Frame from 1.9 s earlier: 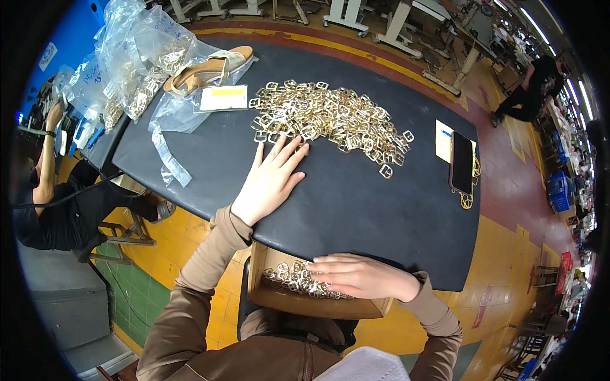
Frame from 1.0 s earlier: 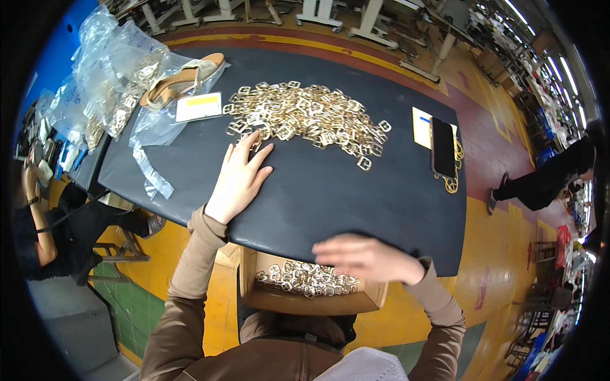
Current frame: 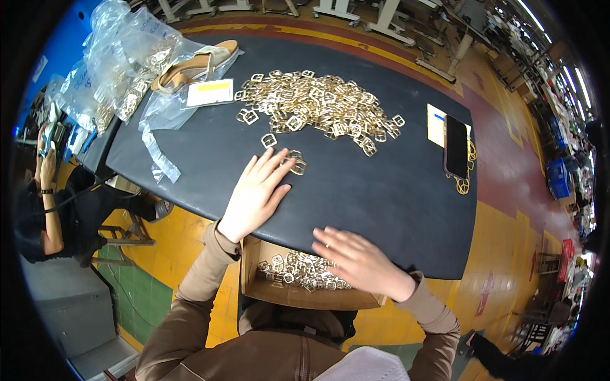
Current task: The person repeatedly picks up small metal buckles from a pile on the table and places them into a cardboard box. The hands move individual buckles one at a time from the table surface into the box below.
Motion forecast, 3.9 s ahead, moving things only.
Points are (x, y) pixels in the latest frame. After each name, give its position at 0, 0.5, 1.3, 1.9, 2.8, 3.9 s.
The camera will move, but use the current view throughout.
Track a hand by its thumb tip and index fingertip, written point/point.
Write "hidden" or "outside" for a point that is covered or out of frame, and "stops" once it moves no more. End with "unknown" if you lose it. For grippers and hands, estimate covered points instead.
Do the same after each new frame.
gold metal buckle: (298, 168) (287, 180) hidden hidden hidden hidden
gold metal buckle: (295, 157) (308, 182) hidden hidden hidden hidden
gold metal buckle: (269, 140) (269, 140) (276, 158) (281, 172) (289, 186) hidden
gold metal buckle: hidden hidden hidden (292, 154) (301, 178) hidden
left hand: (286, 188)/(293, 161) (278, 189)/(287, 170) (278, 158)/(281, 126) (279, 185)/(288, 162) (278, 180)/(297, 155) (250, 155)/(249, 123)
right hand: (326, 269)/(314, 242) (315, 209)/(302, 184) (303, 257)/(285, 235) (302, 175)/(292, 148) (324, 287)/(301, 275) (272, 187)/(264, 158)

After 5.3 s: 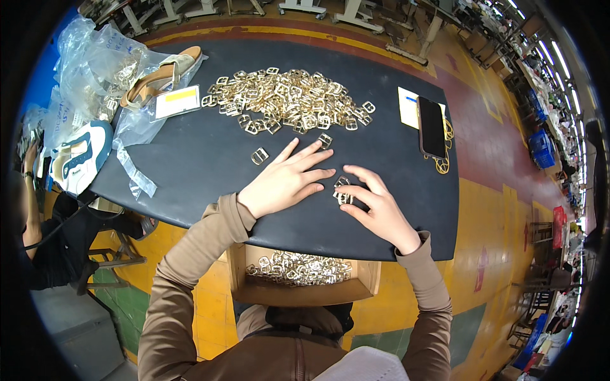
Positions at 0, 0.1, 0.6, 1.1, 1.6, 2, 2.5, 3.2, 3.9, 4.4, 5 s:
gold metal buckle: (342, 185) (342, 184) (320, 172) (317, 176) hidden hidden hidden hidden hidden hidden hidden
gold metal buckle: (259, 156) (259, 156) (270, 167) (283, 178) hidden hidden hidden hidden hidden hidden hidden
gold metal buckle: (325, 141) (325, 141) (325, 141) (325, 141) (325, 141) (322, 142) (306, 168) hidden hidden hidden hidden
gold metal buckle: hidden hidden hidden hidden (283, 135) (295, 157) (283, 170) (292, 175) hidden hidden hidden
gold metal buckle: hidden hidden hidden hidden (269, 134) (287, 167) (284, 171) (280, 177) hidden hidden hidden
gold metal buckle: hidden hidden hidden hidden hidden hidden (312, 132) (312, 132) (312, 132) (320, 177) hidden
left hand: (318, 191)/(335, 169) (323, 194)/(339, 173) (291, 170)/(297, 149) (284, 197)/(278, 146) (273, 160)/(278, 134) (268, 176)/(277, 148) (274, 182)/(279, 169) (259, 174)/(273, 166) (271, 173)/(273, 149) unknown
right hand: (343, 209)/(338, 192) (347, 210)/(342, 193) (339, 228)/(342, 191) (318, 220)/(313, 182) (296, 282)/(276, 266) (319, 161)/(319, 134) (311, 181)/(301, 160) (302, 264)/(278, 247) (317, 191)/(304, 169) (329, 183)/(322, 167) (303, 270)/(287, 254)

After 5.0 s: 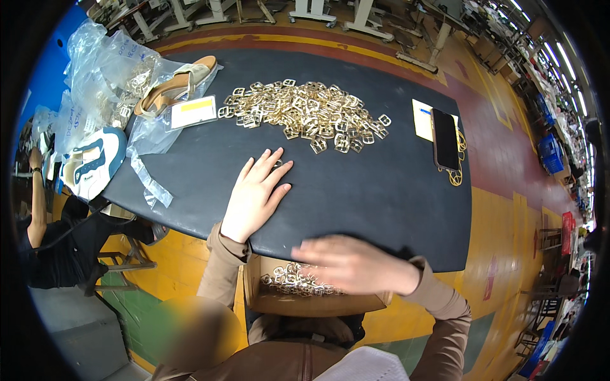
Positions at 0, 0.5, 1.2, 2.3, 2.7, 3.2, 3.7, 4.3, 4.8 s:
gold metal buckle: (277, 164) (277, 164) (290, 186) hidden hidden hidden hidden hidden hidden
gold metal buckle: (342, 145) (357, 182) hidden hidden hidden hidden hidden hidden hidden
gold metal buckle: (356, 145) (354, 164) (353, 165) hidden hidden hidden hidden hidden hidden
gold metal buckle: (318, 146) (318, 146) (318, 146) (318, 145) (311, 176) (313, 199) (302, 189) (295, 184) hidden
gold metal buckle: hidden hidden hidden hidden (313, 166) (320, 187) (318, 252) hidden hidden
gold metal buckle: hidden hidden hidden hidden (319, 143) (320, 145) (311, 166) (312, 199) hidden
gold metal buckle: hidden hidden hidden hidden hidden hidden (320, 144) (320, 144) (325, 164)
right hand: (319, 281)/(304, 266) (355, 197)/(356, 179) (326, 289)/(307, 272) (320, 298)/(308, 280) (333, 211)/(323, 193) (327, 203)/(320, 178) (333, 265)/(312, 255) (324, 212)/(312, 193) (332, 296)/(309, 289)

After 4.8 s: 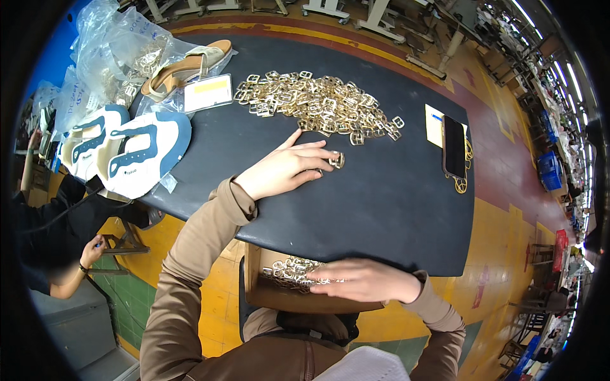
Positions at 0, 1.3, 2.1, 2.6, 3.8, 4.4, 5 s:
gold metal buckle: (336, 160) (306, 174) hidden hidden hidden hidden hidden
gold metal buckle: hidden hidden (325, 161) (326, 168) (321, 169) (296, 167) hidden
gold metal buckle: hidden hidden (336, 146) (344, 166) (321, 249) hidden hidden
gold metal buckle: hidden hidden hidden hidden (318, 146) (316, 142) (319, 167)
left hand: (316, 180)/(329, 171) (298, 143)/(305, 130) (310, 174)/(311, 171) (313, 182)/(319, 169) (309, 172)/(320, 162) (278, 152)/(290, 159) (298, 162)/(316, 159)
right hand: (334, 293)/(312, 286) (318, 191)/(315, 168) (341, 181)/(333, 162) (347, 181)/(349, 159) (328, 258)/(319, 240) (305, 189)/(299, 162) (331, 246)/(317, 230)

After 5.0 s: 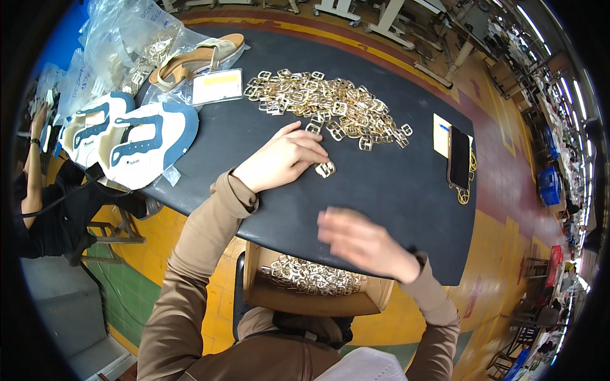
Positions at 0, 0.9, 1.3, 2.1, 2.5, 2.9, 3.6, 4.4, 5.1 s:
gold metal buckle: (325, 170) (318, 187) hidden hidden hidden hidden hidden hidden hidden
gold metal buckle: (314, 130) (323, 171) hidden hidden hidden hidden hidden hidden hidden
gold metal buckle: hidden hidden hidden (335, 171) (336, 179) (325, 211) hidden hidden hidden
gold metal buckle: hidden hidden hidden (336, 146) (336, 146) (336, 146) (325, 174) hidden hidden
gold metal buckle: hidden hidden hidden hidden hidden hidden hidden (346, 160) (340, 178)
gold metal buckle: hidden hidden hidden hidden hidden hidden hidden (357, 149) (360, 163)
left hand: (305, 162)/(323, 161) (300, 148)/(315, 151) (362, 159)/(371, 130) (324, 171)/(338, 160) (325, 191)/(335, 175) (328, 158)/(335, 134) (313, 138)/(329, 119) (333, 177)/(337, 171) (331, 181)/(347, 175)
right hand: (333, 249)/(321, 232) (319, 183)/(316, 154) (316, 283)/(301, 271) (347, 224)/(339, 200) (315, 282)/(301, 262) (322, 232)/(315, 205) (325, 183)/(323, 155) (367, 164)/(364, 147) (341, 266)/(323, 251)

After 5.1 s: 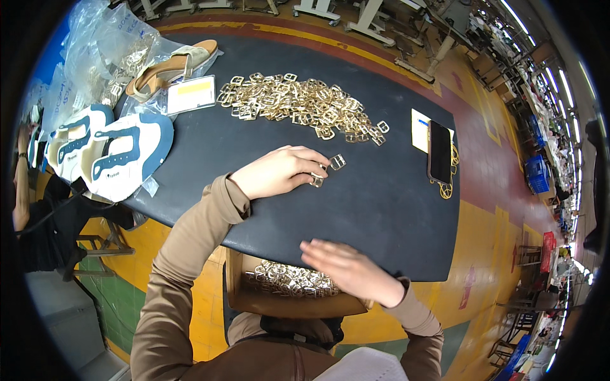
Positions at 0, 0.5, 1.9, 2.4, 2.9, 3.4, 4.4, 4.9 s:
gold metal buckle: (336, 163) (298, 148) hidden hidden hidden hidden hidden hidden
gold metal buckle: hidden hidden hidden (306, 127) (312, 157) (285, 209) hidden hidden
gold metal buckle: hidden hidden hidden hidden hidden hidden (286, 152) (299, 178)
left hand: (308, 183)/(324, 176) (297, 160)/(308, 138) (306, 159)/(320, 131) (293, 136)/(308, 118) (305, 169)/(314, 157) (284, 141)/(285, 106) (283, 160)/(288, 148) (286, 184)/(296, 175)
right hand: (323, 268)/(304, 254) (311, 195)/(308, 170) (308, 256)/(295, 245) (309, 165)/(308, 143) (322, 291)/(307, 286) (294, 246)/(280, 213) (317, 195)/(315, 174) (312, 288)/(300, 275)

